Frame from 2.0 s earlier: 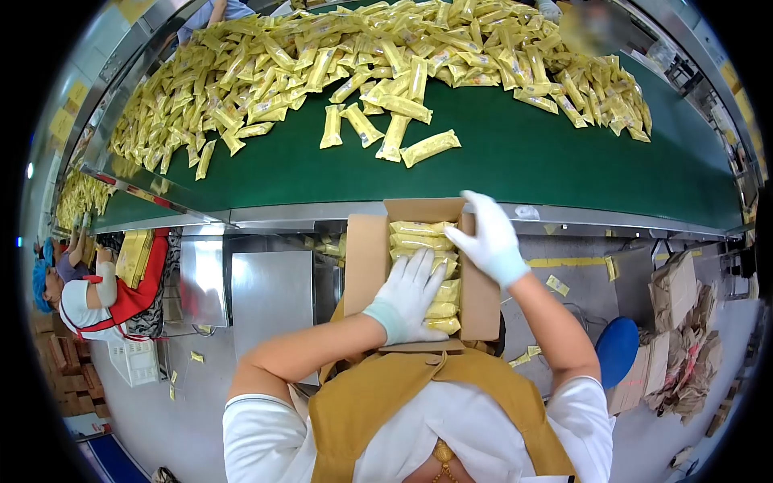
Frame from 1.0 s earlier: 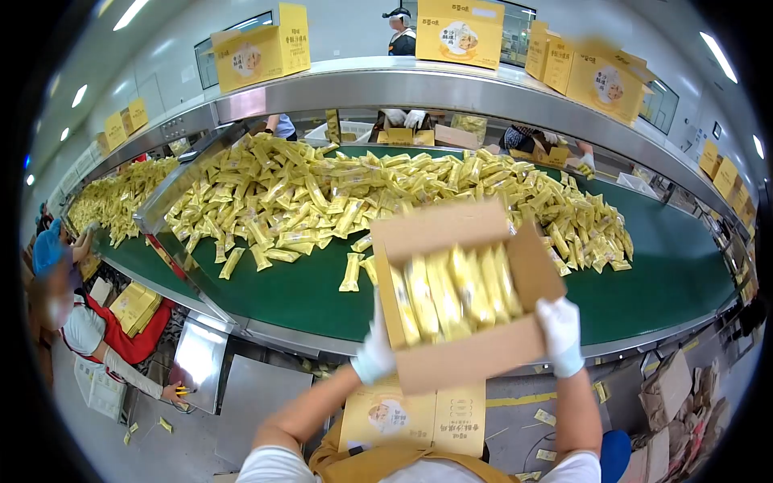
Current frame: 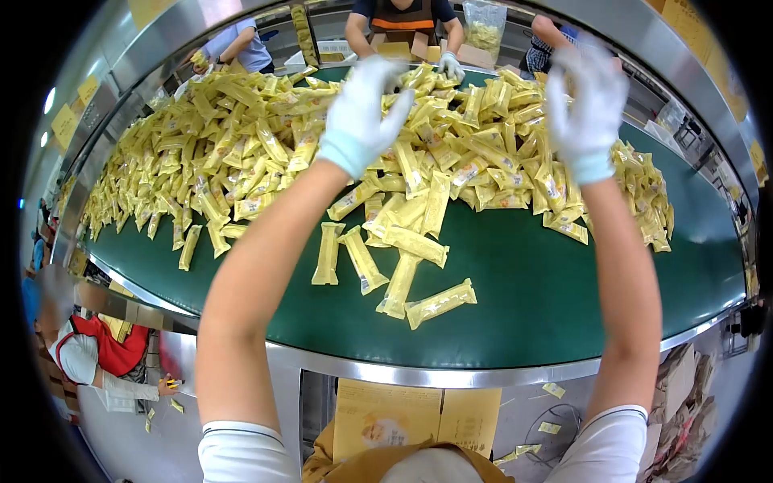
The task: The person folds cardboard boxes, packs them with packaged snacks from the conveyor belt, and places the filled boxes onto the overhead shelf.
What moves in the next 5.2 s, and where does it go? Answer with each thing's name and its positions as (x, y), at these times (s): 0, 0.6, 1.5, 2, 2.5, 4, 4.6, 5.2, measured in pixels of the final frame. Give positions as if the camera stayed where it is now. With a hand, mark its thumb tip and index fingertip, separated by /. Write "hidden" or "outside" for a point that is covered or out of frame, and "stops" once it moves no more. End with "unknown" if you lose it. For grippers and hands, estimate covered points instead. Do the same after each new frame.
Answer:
yellow cardboard box: (417, 418) (417, 418) (417, 418) (417, 418) (413, 420) (425, 478) (434, 466) (445, 454)
heap of yellow snack packets: (453, 169) (450, 176) (445, 256) (434, 261) stops
left hand: (411, 95)/(403, 64) (434, 166)/(405, 154) (427, 351)/(429, 311) (397, 374)/(399, 348) (357, 399)/(335, 378) outside outside/(440, 464) outside/(406, 417)
right hand: (547, 71)/(554, 54) (482, 149)/(499, 153) (470, 326)/(485, 293) (457, 399)/(467, 374) (471, 399)/(506, 390) outside/(484, 481) (456, 467)/(521, 409) (494, 440)/(518, 410)

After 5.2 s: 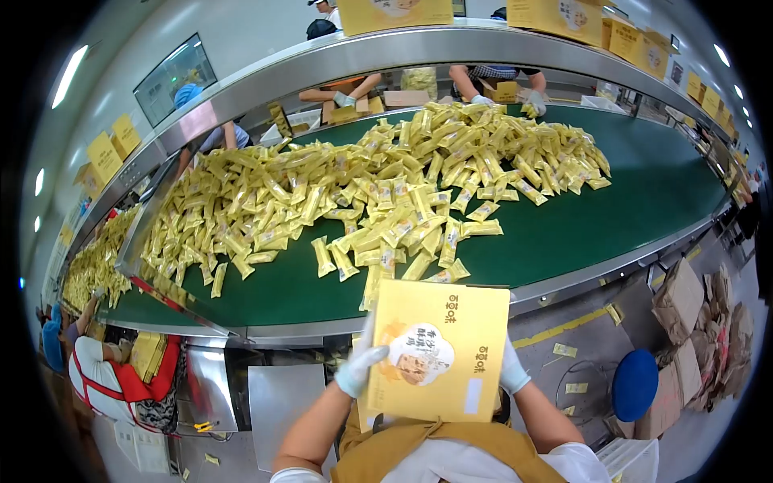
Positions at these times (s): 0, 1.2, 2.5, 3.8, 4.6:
yellow cardboard box: (437, 350) (425, 358) stops
bunch of yellow snack packets: hidden hidden (319, 282) (376, 269) (373, 290)
bunch of yellow snack packets: hidden hidden (475, 258) (453, 267) (441, 268)
left hand: (383, 346)/(392, 309) (385, 338)/(370, 317) (328, 292)/(318, 276) (370, 275)/(372, 265) (376, 313)/(373, 277)
right hand: (478, 339)/(489, 312) (458, 314)/(461, 293) (486, 275)/(480, 254) (460, 274)/(456, 259) (450, 287)/(438, 251)

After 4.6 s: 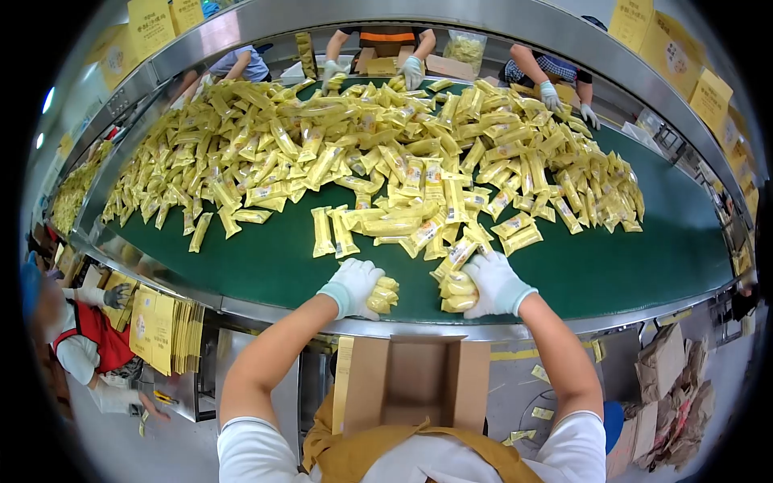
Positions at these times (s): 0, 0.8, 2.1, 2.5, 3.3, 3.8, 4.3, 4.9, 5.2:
bunch of yellow snack packets: (377, 293) (384, 287) (428, 376) (429, 359) (419, 364) stops
bunch of yellow snack packets: (463, 290) (469, 301) hidden hidden (415, 408) stops
bunch of yellow snack packets: hidden hidden hidden hidden (399, 226) (400, 284) (401, 289) (385, 278) (365, 275)
bunch of yellow snack packets: hidden hidden hidden hidden (477, 242) (474, 299) (463, 310) (453, 262) (468, 278)
left hand: (375, 320)/(379, 276) (389, 316)/(380, 273) (432, 384)/(448, 353) (439, 359)/(441, 343) (406, 229)/(395, 204) (401, 305)/(405, 262) (406, 308)/(397, 282) (379, 293)/(374, 276) (368, 293)/(362, 264)
right hand: (467, 314)/(464, 268) (468, 327)/(472, 286) (399, 434)/(401, 401) (409, 426)/(408, 398) (465, 239)/(479, 214) (454, 301)/(465, 262) (477, 312)/(465, 301) (459, 264)/(455, 253) (472, 291)/(474, 264)

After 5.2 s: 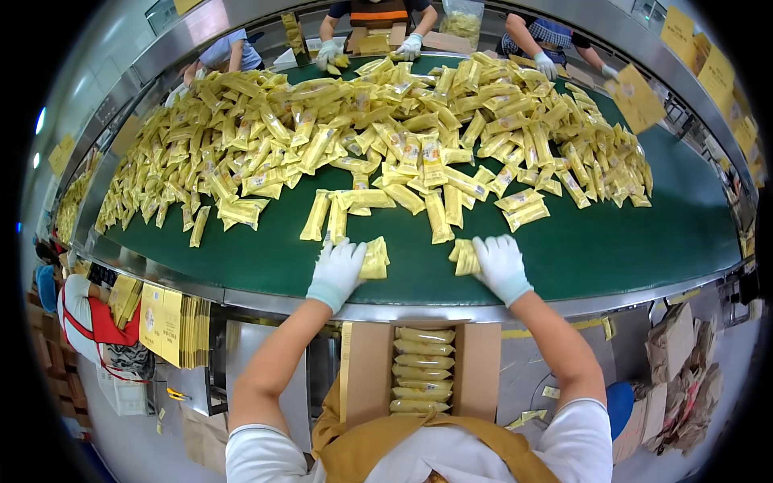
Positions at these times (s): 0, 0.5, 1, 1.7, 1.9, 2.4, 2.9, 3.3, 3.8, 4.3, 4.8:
bunch of yellow snack packets: (365, 258) (363, 273) (344, 205) (373, 274) (374, 274) (412, 270) (380, 265) (309, 296) (396, 348) (431, 354) (429, 350)
bunch of yellow snack packets: (472, 257) (469, 253) (424, 244) (450, 276) (457, 264) (453, 269) (467, 260) (428, 355) (407, 397) (407, 406) (411, 408)
left hand: (368, 277)/(361, 247) (369, 299)/(353, 245) (362, 207)/(351, 205) (385, 302)/(371, 259) (386, 304)/(374, 257) (416, 299)/(418, 255) (393, 290)/(368, 232) (267, 278)/(310, 258) (404, 383)/(415, 319) (423, 370)/(451, 329) (419, 380)/(450, 332)
right hand: (476, 270)/(478, 243) (453, 268)/(470, 233) (431, 274)/(429, 231) (455, 304)/(456, 266) (459, 296)/(457, 251) (453, 303)/(451, 242) (451, 279)/(479, 228) (433, 390)/(427, 317) (410, 415)/(396, 372) (415, 426)/(410, 387) (429, 416)/(405, 391)

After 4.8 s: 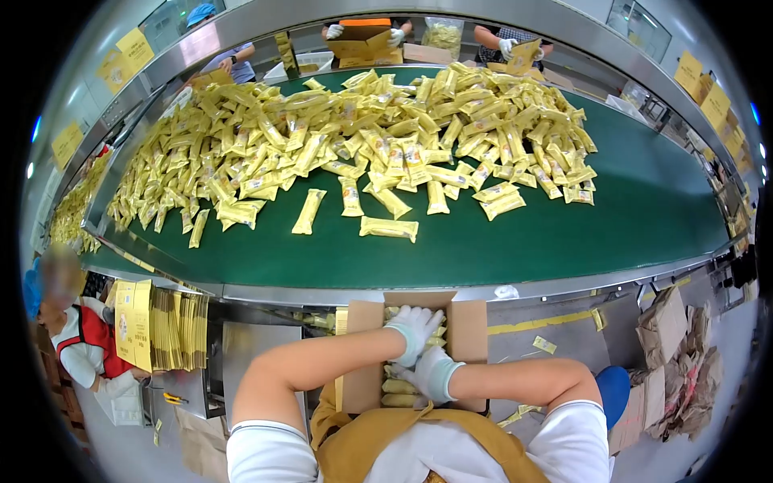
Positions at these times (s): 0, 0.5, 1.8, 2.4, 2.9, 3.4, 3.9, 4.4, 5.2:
yellow cardboard box: (415, 354) (415, 354) (415, 354) (415, 354) (415, 354) (415, 354) (417, 366) (437, 285) hidden
bunch of yellow snack packets: (405, 386) (415, 373) (415, 373) (415, 373) hidden hidden hidden hidden hidden
bunch of yellow snack packets: hidden hidden (395, 226) (387, 259) (374, 282) (415, 360) hidden hidden hidden
bunch of yellow snack packets: hidden hidden (472, 233) (465, 255) (405, 377) (424, 397) hidden hidden hidden
left hand: (411, 359)/(437, 312) (409, 353)/(424, 325) (401, 240)/(382, 228) (381, 278)/(379, 239) (374, 315)/(354, 258) (423, 402)/(422, 353) (352, 353)/(349, 328) (412, 345)/(372, 304) outside
right hand: (422, 391)/(398, 370) (461, 259)/(452, 261) (471, 249)/(478, 228) (469, 271)/(475, 237) (418, 388)/(413, 375) (453, 374)/(455, 363) (454, 329)/(456, 317) (491, 283)/(496, 285) outside

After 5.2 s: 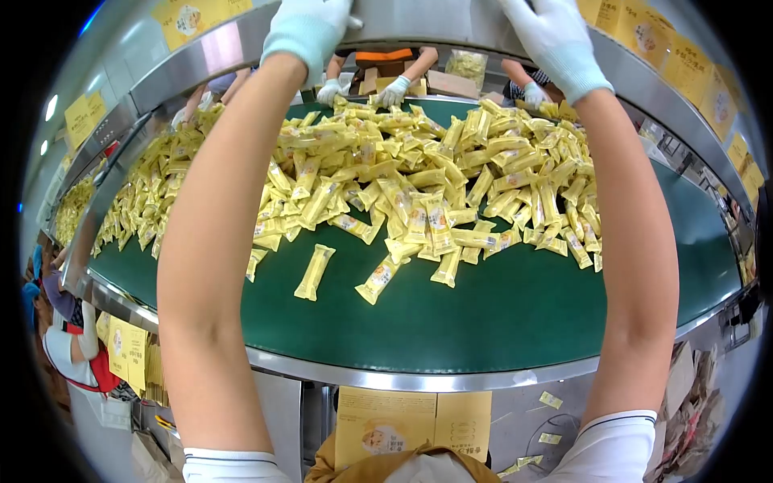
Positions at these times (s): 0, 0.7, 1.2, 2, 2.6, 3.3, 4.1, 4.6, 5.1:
yellow cardboard box: (413, 425) (413, 425) (413, 425) (413, 427) (417, 430) (458, 439) (422, 438) (418, 436) (449, 417)
heap of yellow snack packets: (429, 223) (433, 229) (432, 276) (424, 310) stops
left hand: outside (418, 192)/(386, 187) (419, 250)/(393, 238) (383, 404)/(370, 378) (311, 425)/(336, 412) outside (425, 462)/(435, 442) outside/(443, 443) (389, 440)/(410, 428)
right hand: outside (468, 200)/(484, 191) (455, 263)/(467, 243) (489, 408)/(501, 396) (511, 431)/(515, 410) (518, 446)/(527, 415) outside/(470, 453) (493, 439)/(487, 404) (515, 449)/(534, 408)

